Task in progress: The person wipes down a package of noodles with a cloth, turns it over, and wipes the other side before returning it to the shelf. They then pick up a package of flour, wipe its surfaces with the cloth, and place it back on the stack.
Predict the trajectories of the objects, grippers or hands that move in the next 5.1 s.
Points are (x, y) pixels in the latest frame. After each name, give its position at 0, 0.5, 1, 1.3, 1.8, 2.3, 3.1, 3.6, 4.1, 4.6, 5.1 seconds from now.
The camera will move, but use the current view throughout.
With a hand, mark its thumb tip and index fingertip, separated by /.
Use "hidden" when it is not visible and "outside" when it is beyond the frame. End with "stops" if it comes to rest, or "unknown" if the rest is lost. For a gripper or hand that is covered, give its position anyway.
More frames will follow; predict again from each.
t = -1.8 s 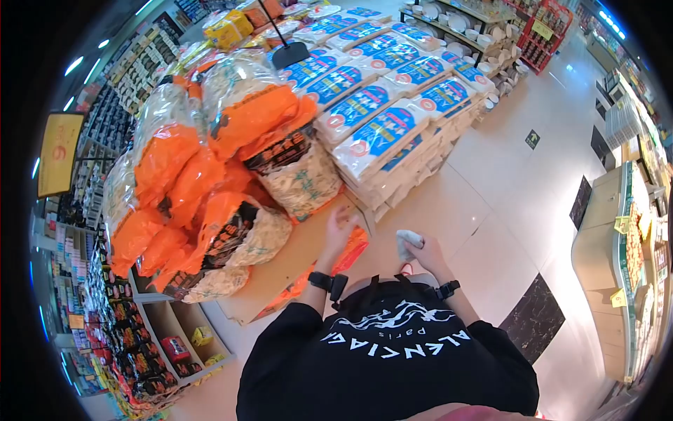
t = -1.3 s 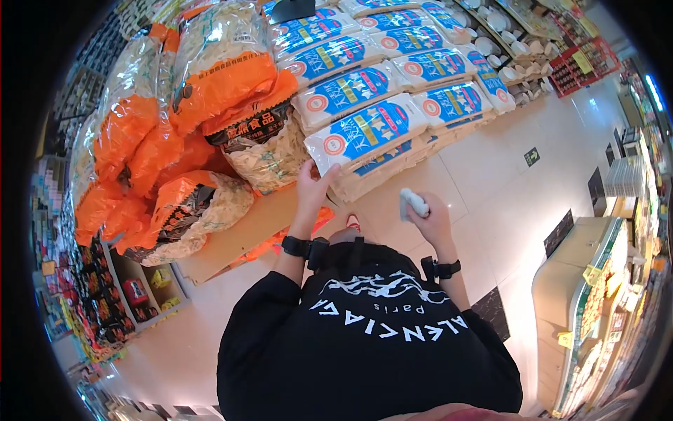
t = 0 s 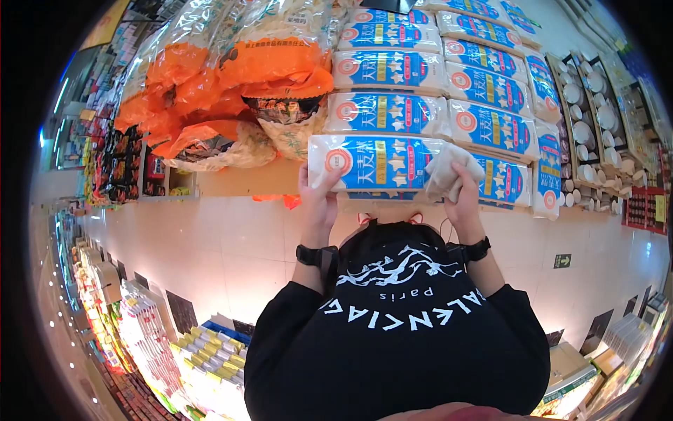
white wiping cloth: (450, 172) (423, 178) (468, 157) (385, 183) (398, 157) (365, 227) hidden hidden (435, 124) (359, 214) (360, 183)
blue and white noodle package: (379, 163) (358, 139) (379, 168) (393, 176) (393, 178) (353, 161) (382, 180) (408, 132) (402, 163) (314, 133) (390, 125)
left hand: (336, 170)/(320, 156) (324, 143)/(352, 123) (334, 135)/(381, 133) (363, 139)/(401, 143) (359, 139)/(400, 141) (308, 139)/(350, 128) (354, 155)/(380, 154) (414, 203)/(375, 130) (393, 225)/(396, 178) (307, 175)/(345, 139) (395, 195)/(351, 141)
right hand: (455, 164)/(452, 152) (426, 172)/(419, 157) (471, 159)/(474, 147) (395, 194)/(378, 171) (410, 171)/(390, 148) (380, 235)/(347, 222) (394, 197)/(382, 182) (409, 175)/(415, 144) (414, 148)/(435, 102) (366, 238)/(348, 212) (396, 171)/(381, 147)

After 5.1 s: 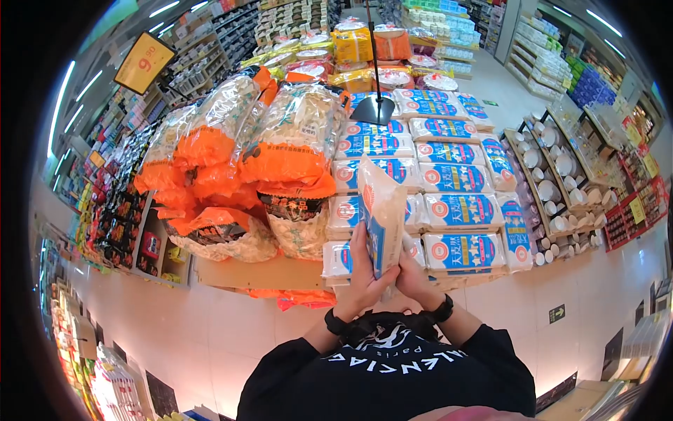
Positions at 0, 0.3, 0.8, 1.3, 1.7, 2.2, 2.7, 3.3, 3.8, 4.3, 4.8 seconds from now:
white wiping cloth: (368, 254) (369, 234) (354, 282) (381, 237) (390, 260) (385, 253) (386, 271) (418, 264) (442, 236) (445, 245) (441, 255)
blue and white noodle package: (383, 216) (355, 232) (315, 216) (289, 250) (290, 258) (305, 251) (344, 224) (367, 249) (378, 253) stops
left hand: (393, 265)/(359, 225) (377, 268)/(369, 244) (315, 233)/(335, 213) (345, 269)/(332, 235) (343, 266)/(320, 234) (353, 268)/(340, 237) (378, 247)/(348, 218) (346, 232)/(347, 228) (343, 254)/(346, 252) (353, 276)/(352, 285) (376, 275)/(370, 241)
right hand: (392, 247)/(378, 233) (370, 260)/(358, 229) (361, 306)/(345, 300) (382, 239)/(366, 232) (392, 252)/(372, 245) (390, 265)/(384, 245) (377, 283)/(381, 245) (412, 267)/(403, 259) (440, 232)/(439, 227) (451, 240)/(454, 236) (443, 256)/(447, 251)

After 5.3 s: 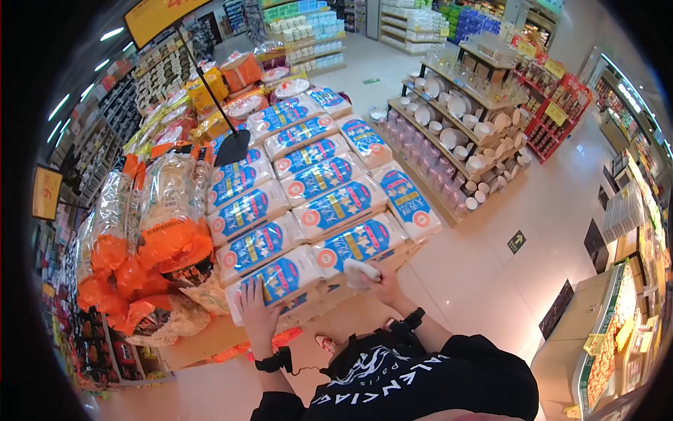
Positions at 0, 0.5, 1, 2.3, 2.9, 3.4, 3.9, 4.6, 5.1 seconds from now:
white wiping cloth: (361, 275) (412, 257) (412, 233) (393, 226) (384, 231) (372, 235) (374, 238) (380, 242) (389, 277)
blue and white noodle package: (357, 244) (357, 244) (357, 244) (360, 247) (357, 252) (355, 254) (364, 264) (364, 271) (367, 289)
left hand: (285, 303)/(259, 277) (347, 283)/(335, 256) (354, 273)/(338, 232) (361, 266)/(344, 233) (377, 280)/(373, 284) (351, 283)/(359, 285) (357, 298)/(361, 298) (357, 292)/(355, 286) (344, 281)/(343, 281)
right hand: (362, 275)/(361, 265) (412, 257)/(413, 250) (413, 236)/(411, 226) (394, 223)/(394, 219) (385, 228)/(382, 220) (369, 231)/(367, 223) (372, 234)/(369, 225) (379, 238)/(376, 231) (390, 268)/(378, 267)

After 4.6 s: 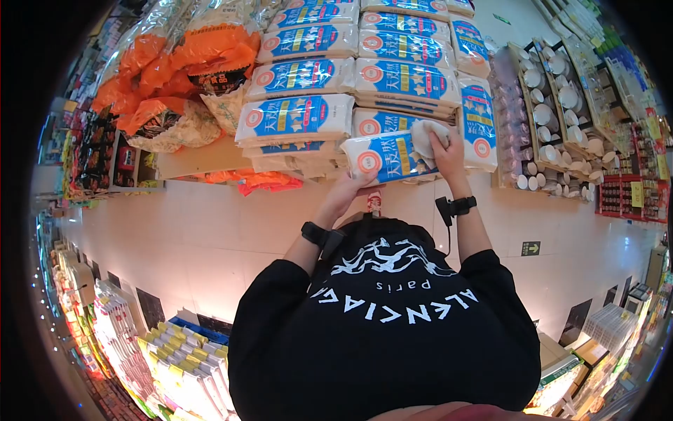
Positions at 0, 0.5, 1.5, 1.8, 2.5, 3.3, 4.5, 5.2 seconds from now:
white wiping cloth: (429, 138) (416, 177) (461, 55) (405, 120) (407, 75) (452, 87) (375, 93) (402, 61)
blue and white noodle package: (394, 155) (388, 173) (438, 96) (404, 65) (412, 57) (384, 36) (346, 58) (379, 101)
left hand: (375, 170)/(376, 164) (369, 146)/(368, 148) (420, 130)/(415, 107) (379, 90)/(386, 82) (391, 86)/(390, 70) (400, 81)/(371, 53) (321, 71)/(363, 53) (370, 119)/(392, 109)
right hand: (431, 133)/(432, 125) (423, 169)/(411, 160) (465, 74)/(464, 40) (415, 141)/(397, 117) (415, 95)/(397, 65) (446, 77)/(427, 69) (379, 109)/(364, 78) (392, 79)/(398, 36)

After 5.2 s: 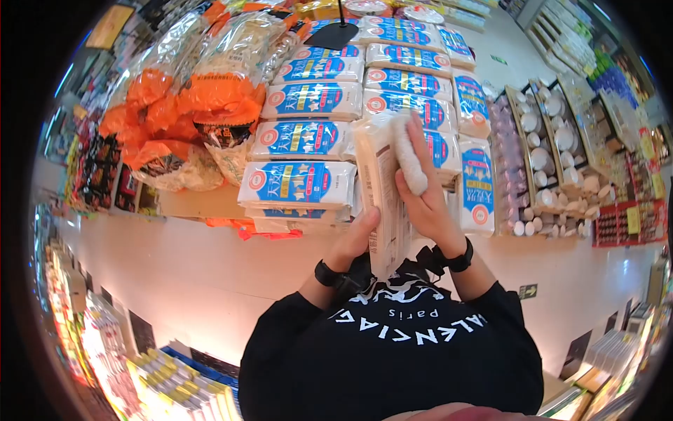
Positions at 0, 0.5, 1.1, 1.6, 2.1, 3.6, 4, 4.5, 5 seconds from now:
white wiping cloth: (408, 153) (350, 258) (436, 248) (491, 203) (460, 193) (527, 290) (535, 280) (556, 234) (555, 197)
blue and white noodle package: (383, 192) (316, 188) (351, 208) (411, 197) (401, 195) (409, 200) stops
left hand: (373, 208)/(394, 189) (288, 199)/(324, 164) (307, 201)/(325, 166) (373, 199)/(368, 188) (380, 209)/(376, 198) (522, 282)/(522, 275) (528, 275)/(527, 268) (555, 230)/(553, 224) (556, 201)/(553, 195)
right hand: (397, 171)/(406, 124) (356, 277)/(333, 256) (413, 247)/(423, 221) (471, 203)/(478, 190) (448, 196)/(456, 186) (543, 300)/(545, 278) (543, 287)/(550, 275) (565, 234)/(562, 228) (560, 202)/(557, 190)

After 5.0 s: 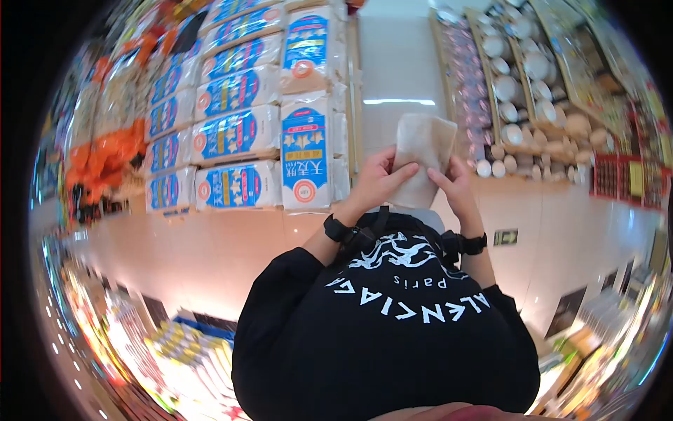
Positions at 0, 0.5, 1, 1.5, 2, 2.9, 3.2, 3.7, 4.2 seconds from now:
white wiping cloth: (423, 158) (426, 158) (350, 128) (321, 117) (321, 113) (287, 83) (287, 168) (271, 113) (302, 140)
blue and white noodle package: (305, 151) (305, 151) (305, 151) (302, 158) (300, 156) (309, 163) (299, 157) (290, 154) (266, 142)
left hand: (417, 167)/(420, 155) (409, 161)/(417, 155) (317, 204)/(322, 220) (303, 199)/(315, 215) (293, 191)/(293, 192) (300, 210)/(294, 197) (291, 212)/(281, 197) (279, 205)/(266, 187) (265, 207)/(262, 180)
right hand: (433, 167)/(434, 145) (433, 146)/(418, 138) (350, 114)/(340, 106) (311, 109)/(302, 96) (307, 105)/(296, 97) (302, 82)/(277, 73) (325, 162)/(292, 181) (304, 122)/(266, 127) (333, 133)/(310, 152)

